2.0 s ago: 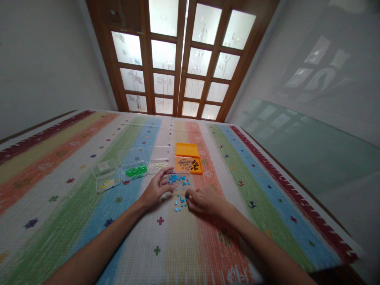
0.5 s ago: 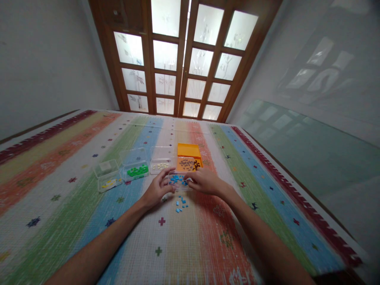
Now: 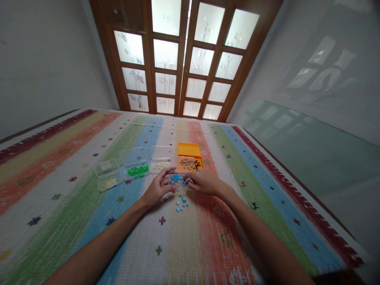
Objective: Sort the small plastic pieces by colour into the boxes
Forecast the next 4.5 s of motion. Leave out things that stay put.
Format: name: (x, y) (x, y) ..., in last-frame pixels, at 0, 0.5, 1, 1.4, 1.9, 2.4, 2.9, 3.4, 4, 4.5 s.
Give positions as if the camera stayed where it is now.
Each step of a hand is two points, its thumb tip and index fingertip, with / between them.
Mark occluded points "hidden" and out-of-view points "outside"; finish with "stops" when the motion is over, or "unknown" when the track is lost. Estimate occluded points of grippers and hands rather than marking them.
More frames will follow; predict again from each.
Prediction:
small blue plastic piece: (187, 205) (187, 205) (187, 205) (187, 205) (187, 205) (190, 206) (184, 179) (179, 180) hidden hidden
right hand: (188, 183)/(184, 181) (189, 182)/(184, 180) (184, 194)/(182, 186) (191, 199)/(188, 180) (189, 210)/(186, 203) (192, 209)/(192, 204) (184, 183)/(183, 178) (181, 185)/(178, 180) (187, 181)/(180, 183) (188, 202)/(184, 205)

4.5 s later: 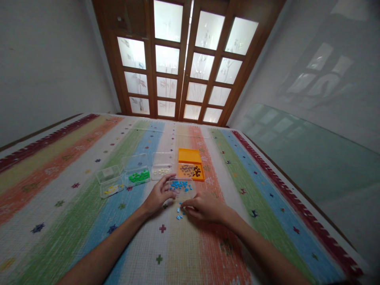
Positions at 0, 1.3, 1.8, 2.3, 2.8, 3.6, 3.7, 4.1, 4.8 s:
small blue plastic piece: (182, 207) (183, 188) (182, 188) hidden hidden hidden hidden hidden hidden
small blue plastic piece: (180, 203) (180, 203) (180, 203) (180, 203) (180, 206) (189, 186) (189, 186) (188, 187) hidden
right hand: (189, 210)/(184, 212) (187, 190)/(183, 192) (188, 190)/(183, 192) (186, 192)/(180, 194) (185, 210)/(184, 213) (192, 188)/(189, 187) (191, 188)/(189, 188) (192, 188)/(189, 188) (188, 217)/(184, 218)

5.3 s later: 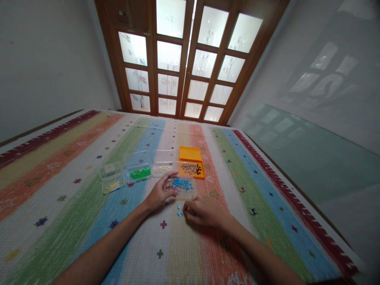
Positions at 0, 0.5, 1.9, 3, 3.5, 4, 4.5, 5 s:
small blue plastic piece: (184, 211) (185, 185) hidden hidden hidden hidden hidden hidden
small blue plastic piece: (179, 207) (179, 207) hidden (173, 186) hidden hidden hidden hidden
small blue plastic piece: (181, 214) (181, 214) (181, 214) (181, 214) (181, 214) (180, 214) (181, 192) (175, 186)
right hand: (188, 214)/(186, 214) (187, 186)/(184, 186) (182, 205)/(179, 205) (179, 188)/(174, 189) (186, 189)/(179, 191) (182, 218)/(183, 218) (184, 195)/(182, 195) (177, 190)/(175, 190)

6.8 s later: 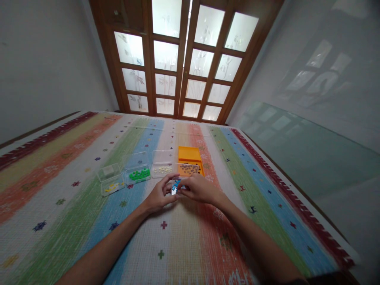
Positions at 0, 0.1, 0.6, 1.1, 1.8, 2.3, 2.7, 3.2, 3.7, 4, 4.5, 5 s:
clear box of blue pieces: (179, 187) (179, 186) (182, 187) (189, 187) (196, 189) (199, 190) (206, 192) (205, 191) (203, 191) stops
left hand: (180, 197)/(180, 176) (180, 198)/(180, 176) (181, 197)/(180, 176) (180, 197)/(179, 176) (188, 204)/(175, 172) (187, 202)/(177, 171) (187, 203)/(179, 182) (187, 203)/(179, 186) (186, 203)/(180, 190) stops
right hand: (180, 192)/(178, 192) (180, 191)/(177, 193) (188, 189)/(184, 189) (199, 183)/(197, 175) (195, 203)/(201, 170) (196, 205)/(201, 172) (195, 199)/(202, 180) (200, 199)/(193, 193) (199, 201)/(192, 196) (198, 201)/(192, 196) (195, 204)/(189, 200) (195, 204)/(196, 181)

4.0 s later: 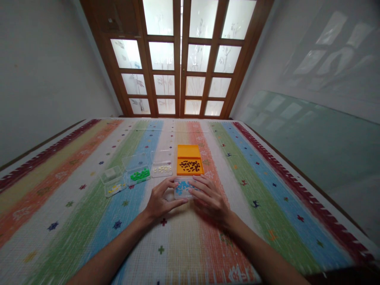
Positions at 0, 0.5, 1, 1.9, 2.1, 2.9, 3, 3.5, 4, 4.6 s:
clear box of blue pieces: (187, 188) (186, 189) (188, 190) (185, 196) stops
clear box of white pieces: (161, 169) (161, 169) (161, 169) (161, 169) (162, 167) (182, 178) (188, 184) (190, 187) (189, 190) (189, 191)
left hand: (184, 201)/(177, 188) (185, 201)/(178, 190) (183, 202)/(178, 188) (161, 176)/(162, 168) (159, 174)/(161, 174) (171, 188)/(179, 186) (174, 194)/(184, 191) (184, 199)/(170, 170) (184, 198)/(182, 181) (183, 200)/(180, 193)
right hand: (196, 198)/(187, 193) (193, 200)/(185, 197) (193, 201)/(192, 178) (195, 205)/(191, 179) (195, 206)/(191, 179) (192, 203)/(201, 167) (192, 202)/(203, 165) (196, 200)/(201, 172) (195, 199)/(200, 181) (197, 197)/(199, 186)

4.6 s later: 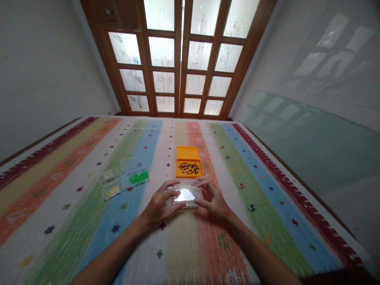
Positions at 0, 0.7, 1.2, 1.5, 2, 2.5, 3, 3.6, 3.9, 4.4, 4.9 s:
clear box of green pieces: (138, 177) (138, 177) (138, 177) (138, 177) (138, 177) (138, 177) (139, 177) (140, 176) (153, 173) (193, 190) (192, 190)
left hand: (182, 204)/(179, 197) (183, 205)/(180, 198) (183, 206)/(181, 199) (182, 205)/(180, 197) (182, 209)/(183, 186) (182, 211)/(182, 184) (147, 184)/(147, 180) (141, 181)/(140, 185) (154, 179)/(154, 185) (188, 196)/(191, 200) (189, 203)/(176, 169)
right hand: (196, 201)/(198, 190) (192, 200)/(196, 180) (190, 203)/(195, 183) (192, 204)/(196, 180) (195, 209)/(192, 183) (195, 208)/(192, 183) (196, 210)/(191, 183) (194, 213)/(192, 183) (193, 208)/(194, 176) (196, 203)/(201, 165) (198, 203)/(201, 173)

